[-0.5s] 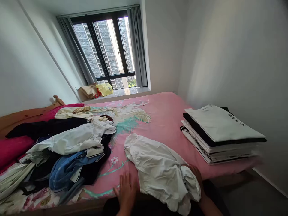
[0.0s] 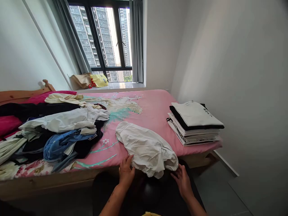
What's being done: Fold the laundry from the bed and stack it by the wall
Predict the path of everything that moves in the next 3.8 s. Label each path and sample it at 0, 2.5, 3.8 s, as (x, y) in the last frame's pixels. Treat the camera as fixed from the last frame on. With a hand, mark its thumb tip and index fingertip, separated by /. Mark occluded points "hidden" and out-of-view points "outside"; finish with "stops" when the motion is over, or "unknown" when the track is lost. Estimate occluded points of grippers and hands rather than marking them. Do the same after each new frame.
white T-shirt: (146, 149) (138, 141) (140, 146)
left hand: (132, 166)/(133, 156) (124, 91)/(123, 89) (158, 160)/(159, 161)
right hand: (181, 168)/(177, 164) (175, 134)/(173, 134) (180, 160)/(180, 161)

